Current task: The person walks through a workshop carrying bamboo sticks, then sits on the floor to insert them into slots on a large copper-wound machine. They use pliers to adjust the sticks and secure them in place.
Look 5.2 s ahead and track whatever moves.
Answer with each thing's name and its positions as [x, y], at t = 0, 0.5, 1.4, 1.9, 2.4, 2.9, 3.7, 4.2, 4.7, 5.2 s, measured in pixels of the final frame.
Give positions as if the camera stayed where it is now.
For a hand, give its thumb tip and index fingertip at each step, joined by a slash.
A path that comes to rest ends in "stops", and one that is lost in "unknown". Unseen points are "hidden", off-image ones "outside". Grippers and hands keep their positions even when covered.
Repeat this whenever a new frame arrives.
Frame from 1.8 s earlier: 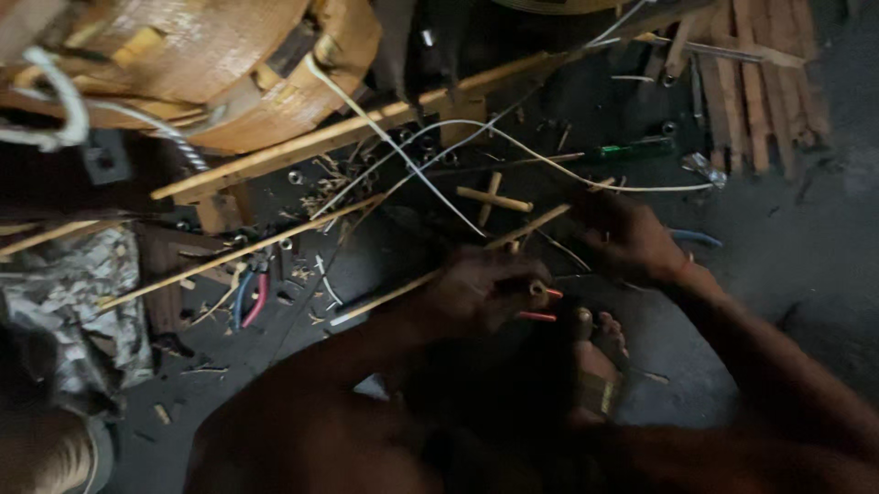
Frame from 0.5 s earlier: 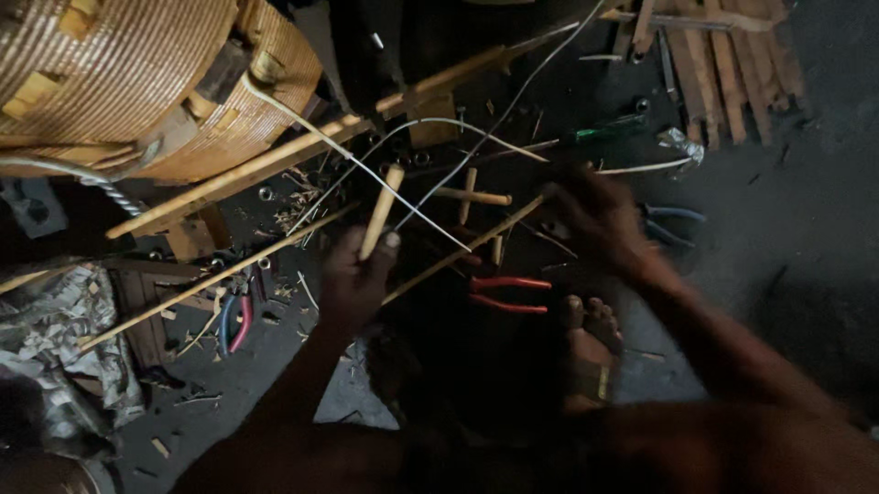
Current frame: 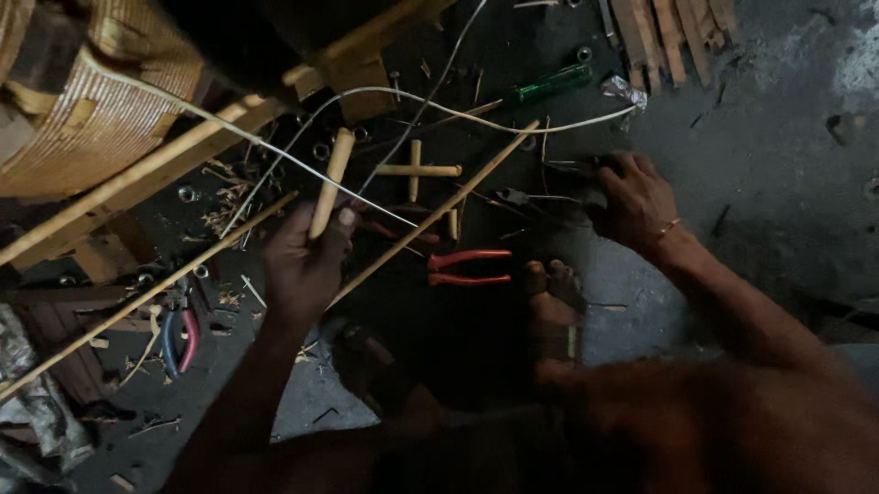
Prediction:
tan tube-like stick: [331, 182] [345, 181] [354, 173] [350, 181] [344, 180] [353, 186] [427, 282] [411, 316] [485, 273] [449, 242]
dark metal cutting pliers: [536, 204] [523, 216] [413, 196] [403, 178] [453, 171] [448, 157] [525, 226] stops
silver lead wire: [429, 99] [429, 99] [429, 99] [429, 99] [429, 99] [429, 99] [459, 94] [486, 112] [486, 112] [507, 105]
left hand: [348, 218]/[348, 212] [364, 210]/[357, 230] [373, 206]/[366, 222] [371, 213]/[367, 224] [366, 210]/[361, 226] [372, 219]/[367, 228] [390, 313]/[398, 290] [406, 328]/[393, 310] [479, 287]/[483, 269] [455, 260]/[447, 234]
right hand: [590, 204]/[591, 169] [560, 225]/[553, 195] [464, 207]/[470, 190] [441, 210]/[436, 198] [450, 190]/[467, 181] [465, 186]/[450, 151] [475, 116]/[441, 91] [503, 158]/[489, 165] [514, 137]/[511, 122] [491, 143]/[474, 148]

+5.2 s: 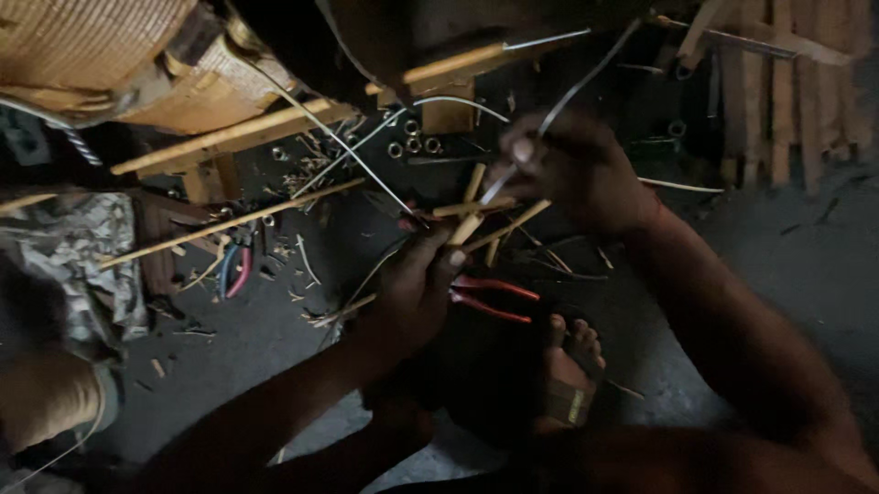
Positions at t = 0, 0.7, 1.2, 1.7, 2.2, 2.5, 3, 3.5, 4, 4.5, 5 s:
tan tube-like stick: [460, 236] [476, 234] [524, 151] [593, 98] [577, 98] [581, 83] [575, 107] [565, 107] [576, 104] [605, 59] [603, 73]
silver lead wire: [554, 114] [552, 142] [598, 67] [638, 25] [631, 11] [623, 3] hidden hidden hidden hidden hidden
left hand: [460, 256]/[462, 229] [470, 254]/[469, 227] [524, 180]/[529, 155] [591, 116]/[593, 141] [587, 111]/[587, 112] [633, 87]/[609, 62] [586, 132]/[562, 116] [516, 212]/[517, 221] [523, 197]/[523, 215] [533, 186]/[538, 199] [545, 178]/[552, 196]
right hand: [522, 146]/[507, 148] [526, 189]/[512, 185] [699, 6]/outside [659, 5]/[620, 40] outside/[617, 21] [584, 140]/[584, 88] [584, 164]/[571, 133] [567, 114]/[558, 109] [652, 40]/[592, 59] [617, 53]/[586, 42] [632, 62]/[615, 35]

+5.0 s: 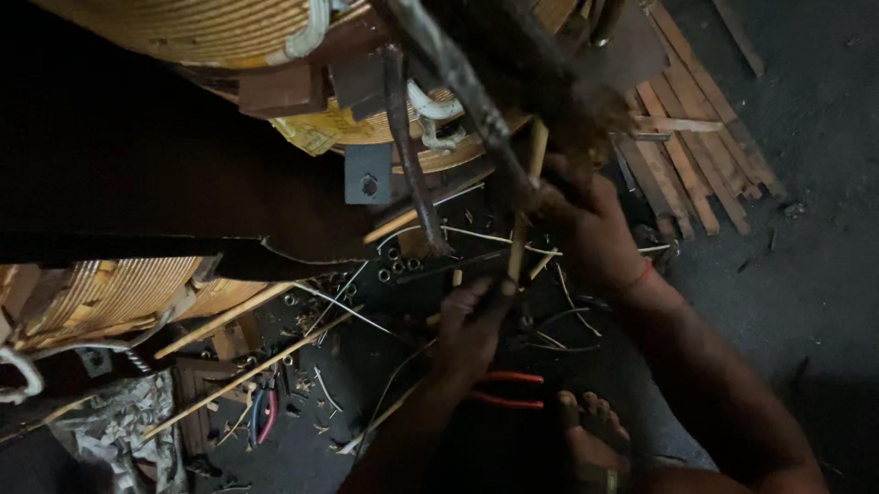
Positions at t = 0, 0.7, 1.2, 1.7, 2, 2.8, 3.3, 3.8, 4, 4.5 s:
tan tube-like stick: [526, 199] [527, 163] [532, 149] [553, 131] [572, 155] [533, 386] [480, 385] [510, 363] [511, 360] [508, 349]
dark metal cutting pliers: [549, 333] [549, 333] [549, 333] [549, 333] [549, 333] [549, 333] [549, 333] [536, 365] [531, 378] [519, 408]
left hand: [511, 284]/[522, 296] [500, 249]/[511, 243] [494, 219]/[493, 194] [512, 196]/[511, 182] [544, 220]/[553, 216] [502, 422]/[511, 419] [441, 418]/[441, 413] [472, 397]/[475, 385] [473, 397]/[483, 382] [476, 389]/[482, 386]
right hand: [541, 192]/[522, 177] [526, 158]/[518, 161] [550, 143]/[556, 159] [555, 125]/[563, 149] [554, 132]/[542, 143] [542, 379]/[539, 385] [546, 391]/[530, 360] [590, 345]/[583, 312] [584, 355]/[572, 336] [542, 443]/[551, 431]

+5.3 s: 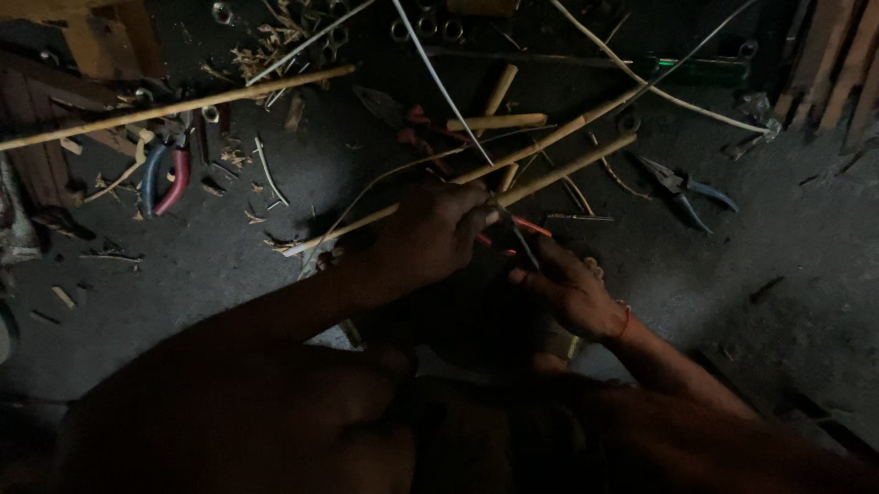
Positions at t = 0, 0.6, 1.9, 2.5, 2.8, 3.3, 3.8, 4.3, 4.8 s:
tan tube-like stick: [560, 173] [605, 215] [586, 184] [627, 196] [631, 180] [545, 157] [516, 208] [523, 210] [646, 46]
dark metal cutting pliers: [519, 240] [562, 278] [627, 213] stops
silver lead wire: hidden hidden [763, 8] [763, 8] [763, 8] [738, 17] [741, 22] [768, 18] outside
left hand: [497, 213]/[497, 212] [542, 273]/[571, 237] [560, 244]/[592, 203] [488, 230]/[490, 218] [427, 300]/[483, 238] [575, 158]/[571, 115] [553, 191]/[566, 147] [561, 200]/[578, 153] [574, 130]/[571, 54]
right hand: [515, 274]/[514, 244] [560, 306]/[560, 263] [606, 206]/[570, 207] [610, 195]/[607, 187] [601, 213]/[596, 184] [496, 206]/[504, 172] [491, 233]/[492, 204] [498, 232]/[497, 209] [607, 82]/[608, 51]

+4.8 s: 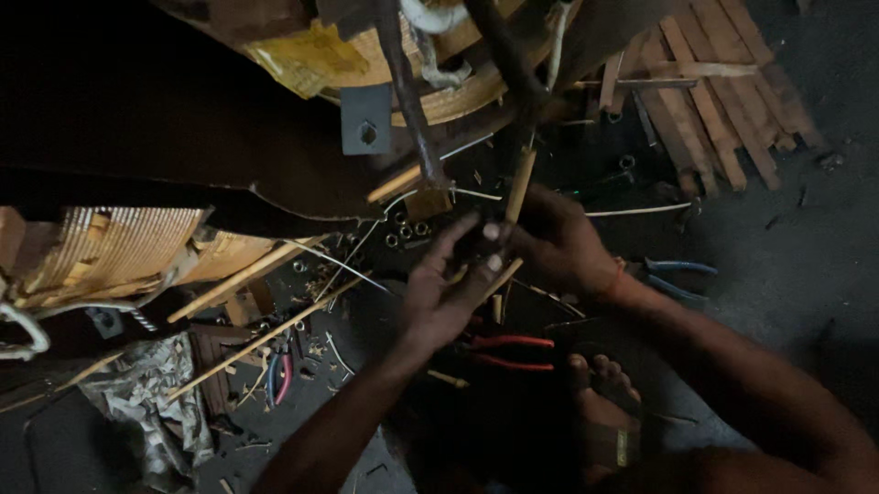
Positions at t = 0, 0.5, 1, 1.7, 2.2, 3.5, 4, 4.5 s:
tan tube-like stick: [516, 199] [529, 166] [547, 96] [561, 66] [557, 63] [563, 76] [589, 70] [595, 73]
silver lead wire: [532, 137] [524, 176] [516, 214] [516, 159] [516, 132] hidden hidden hidden
left hand: [493, 264]/[476, 220] [508, 266]/[511, 252] [520, 232]/[525, 226] [521, 162]/[493, 141] [514, 142]/[513, 131] [511, 199]/[506, 162] [524, 163]/[525, 156] [540, 157]/[557, 146]
right hand: [496, 230]/[497, 209] [512, 185]/[506, 169] [528, 112]/[528, 90] [558, 107]/[575, 115] [537, 109]/[535, 119] [513, 129]/[521, 120] [565, 131]/[541, 119] [554, 107]/[550, 107]

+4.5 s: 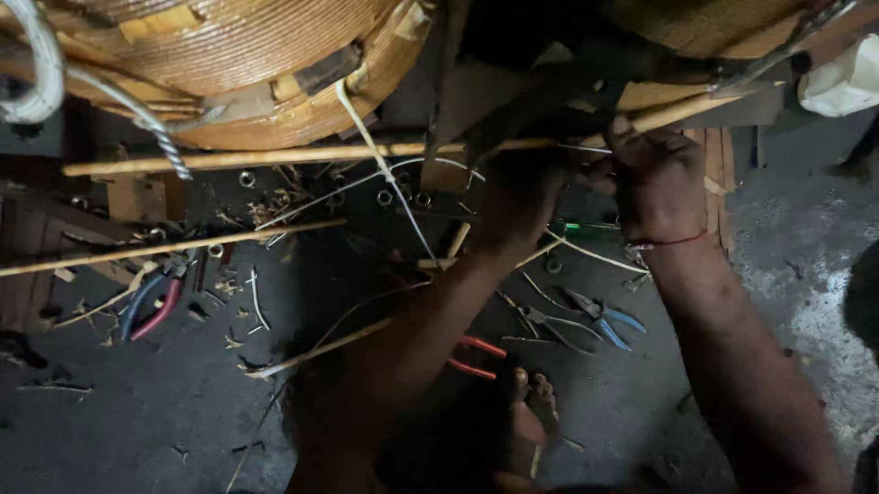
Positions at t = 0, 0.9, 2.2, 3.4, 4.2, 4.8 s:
silver lead wire: hidden [578, 170] hidden hidden [502, 170] [498, 172]
left hand: [566, 168]/[581, 165] [557, 182]/[562, 184] [522, 164]/[531, 157] [540, 183]/[551, 160] [501, 177]/[519, 168] [511, 166]/[527, 167]
right hand: [619, 126]/[608, 125] [597, 175]/[618, 119] [573, 174]/[603, 130] [580, 191]/[588, 173] [571, 184]/[574, 171] [573, 193]/[573, 160]

